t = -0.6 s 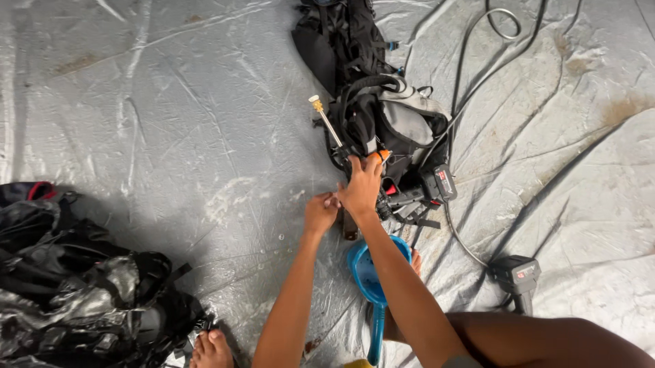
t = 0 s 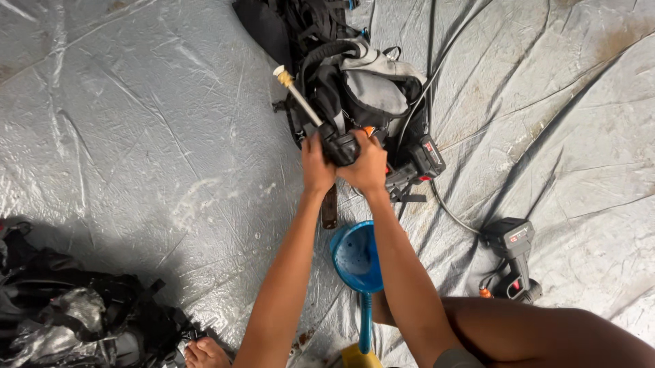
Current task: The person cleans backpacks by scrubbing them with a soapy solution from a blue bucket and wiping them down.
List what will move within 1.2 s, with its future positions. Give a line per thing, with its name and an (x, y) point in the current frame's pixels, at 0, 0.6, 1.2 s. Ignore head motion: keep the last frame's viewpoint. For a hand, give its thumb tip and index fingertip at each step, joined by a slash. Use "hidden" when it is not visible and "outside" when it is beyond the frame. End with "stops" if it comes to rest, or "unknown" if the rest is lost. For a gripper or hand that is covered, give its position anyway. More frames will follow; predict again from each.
black cordless pressure washer gun: (356, 154) (369, 150) (338, 152)
small gray and black backpack: (358, 97) (329, 116) (259, 204)
left hand: (332, 142)/(323, 116) (290, 141)/(284, 149) (249, 271)/(239, 275)
right hand: (332, 170)/(346, 131) (353, 170)/(365, 129) (325, 175)/(331, 134)

